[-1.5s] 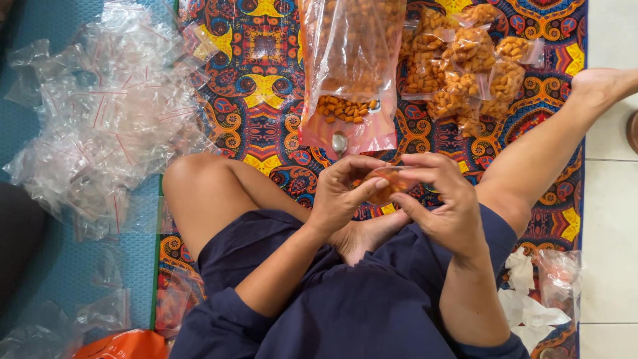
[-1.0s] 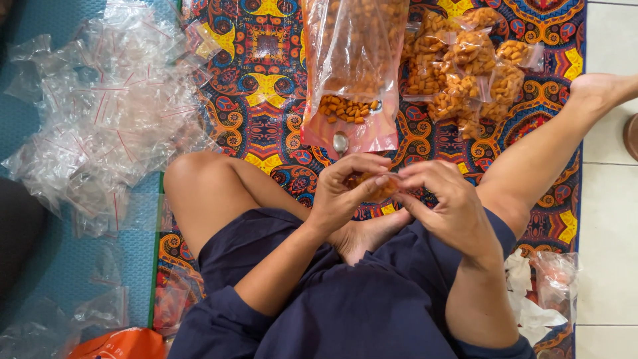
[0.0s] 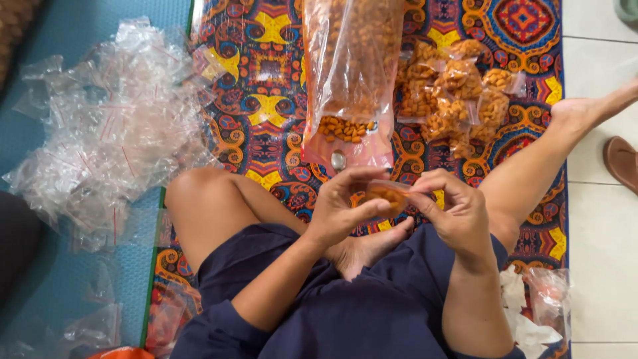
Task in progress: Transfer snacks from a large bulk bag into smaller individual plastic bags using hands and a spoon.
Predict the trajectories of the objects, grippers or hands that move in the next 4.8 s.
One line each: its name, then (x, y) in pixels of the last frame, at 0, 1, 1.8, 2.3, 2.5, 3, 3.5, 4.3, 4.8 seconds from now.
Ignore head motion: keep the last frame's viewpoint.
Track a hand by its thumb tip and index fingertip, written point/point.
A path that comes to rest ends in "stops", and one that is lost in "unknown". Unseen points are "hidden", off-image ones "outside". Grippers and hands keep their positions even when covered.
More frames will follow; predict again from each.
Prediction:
small zip bag filled with orange snacks: (384, 198) (384, 205) (379, 210) (376, 225) (380, 241) (378, 230) (370, 241) (483, 104) (483, 104)
left hand: (391, 206)/(384, 176) (385, 205)/(390, 198) (380, 207)/(380, 206) (368, 226)/(361, 225) (375, 246)/(361, 239) (383, 243)/(376, 237) (362, 243)/(346, 236) (238, 100)/(232, 87) (219, 87)/(213, 72)
right hand: (407, 196)/(412, 192) (389, 205)/(395, 202) (378, 214)/(385, 213) (389, 233)/(399, 234) (388, 256)/(389, 228) (384, 236)/(387, 241) (379, 242)/(384, 241) (519, 103)/(522, 111) (485, 149)/(489, 142)

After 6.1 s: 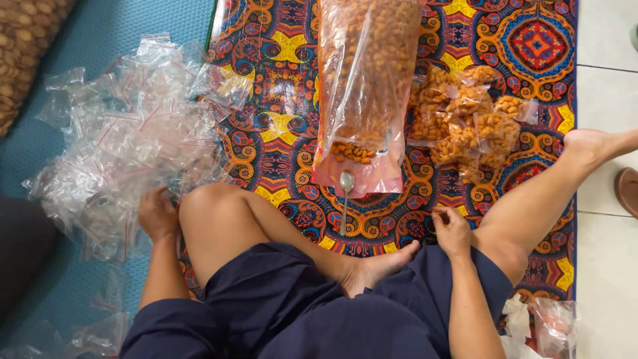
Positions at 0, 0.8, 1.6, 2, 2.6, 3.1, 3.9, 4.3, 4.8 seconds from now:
small clear zip bag: hidden (325, 195) (374, 221) (376, 227) (345, 237) (342, 227) (331, 211) (322, 204) (301, 191)
metal spoon: (345, 197) (345, 197) (345, 197) (345, 197) (345, 197) (345, 197) (345, 184) (356, 174) (355, 170)
left hand: (167, 196)/(167, 186) (289, 186)/(310, 169) (371, 226)/(368, 206) (371, 228)/(373, 215) (361, 255)/(371, 207) (353, 232)/(360, 213) (349, 217)/(343, 195) (341, 209)/(333, 189) (321, 192)/(310, 176)
right hand: (432, 214)/(433, 209) (370, 230)/(352, 208) (387, 225)/(402, 205) (378, 235)/(380, 230) (347, 251)/(351, 249) (342, 249)/(332, 234) (339, 217)/(347, 216) (360, 204)/(358, 202) (349, 142)/(347, 140)

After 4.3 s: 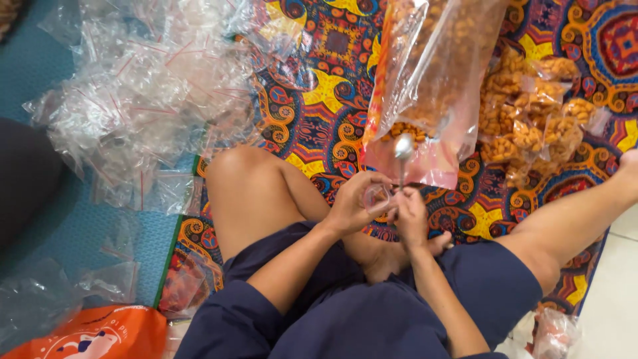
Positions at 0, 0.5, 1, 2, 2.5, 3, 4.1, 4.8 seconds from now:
small clear zip bag: (376, 195) (353, 176) (359, 178) (366, 186) (373, 189) (376, 192) (372, 188) (374, 187)
metal spoon: (402, 162) (402, 157) (402, 152) (407, 167) (414, 193) (407, 182) (402, 172) (403, 179)
left hand: (395, 205)/(393, 181) (375, 182)/(366, 162) (382, 181)/(372, 163) (388, 189)/(381, 173) (395, 202)/(385, 176) (396, 201)/(391, 175) (392, 194)/(386, 170) (394, 196)/(388, 169)
right hand: (400, 194)/(397, 192) (393, 122)/(391, 118) (405, 174)/(402, 169) (418, 190)/(414, 182) (426, 205)/(426, 202) (421, 199)/(419, 191) (412, 191)/(410, 177) (419, 194)/(417, 188)

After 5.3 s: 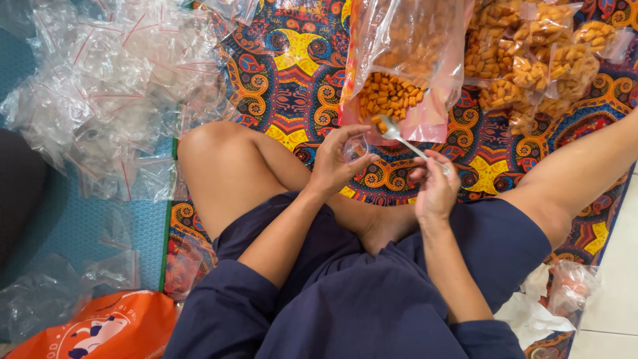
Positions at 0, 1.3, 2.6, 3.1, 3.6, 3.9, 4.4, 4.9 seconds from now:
metal spoon: (405, 143) (392, 133) (401, 130) (389, 133) (402, 142) (390, 153) (394, 126) (380, 124)
right hand: (430, 160)/(428, 151) (407, 149)/(403, 141) (416, 155)/(412, 142) (406, 152)/(405, 141) (432, 165)/(428, 153) (419, 180)/(414, 169) (407, 144)/(406, 135) (398, 142)/(399, 139)

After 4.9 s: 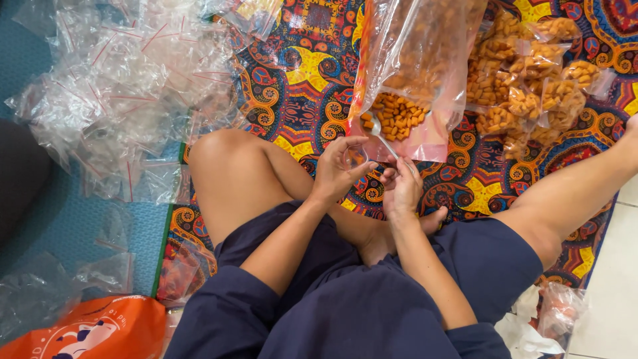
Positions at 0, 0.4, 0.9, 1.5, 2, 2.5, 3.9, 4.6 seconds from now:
small clear zip bag: (353, 158) (357, 159) (366, 178) (370, 185) (374, 190) (375, 189) (370, 191) (368, 190)
metal spoon: (383, 141) (408, 157) (404, 178) (420, 155) (409, 149) (394, 145) (419, 156) (382, 138)
left hand: (376, 165)/(366, 140) (377, 168)/(369, 142) (384, 198)/(387, 176) (385, 209)/(392, 184) stops
right hand: (400, 158)/(400, 156) (435, 181)/(432, 169) (442, 201)/(435, 186) (429, 175)/(425, 167) (420, 168)/(417, 157) (410, 159)/(410, 153) (436, 176)/(433, 167) (397, 155)/(398, 151)

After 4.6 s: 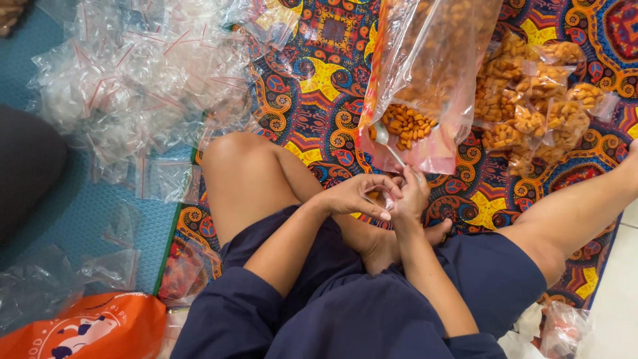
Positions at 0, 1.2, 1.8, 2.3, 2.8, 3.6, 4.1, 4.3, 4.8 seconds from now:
metal spoon: (391, 149) (425, 187) (396, 142) (402, 150) (431, 197) (450, 181) (418, 148) (417, 161) (391, 155)
right hand: (406, 166)/(406, 162) (461, 221)/(457, 213) (406, 153)/(404, 147) (426, 172)/(423, 168) (472, 217)/(462, 201) (474, 206)/(466, 194) (433, 162)/(428, 155) (432, 173)/(428, 167) (407, 172)/(408, 165)

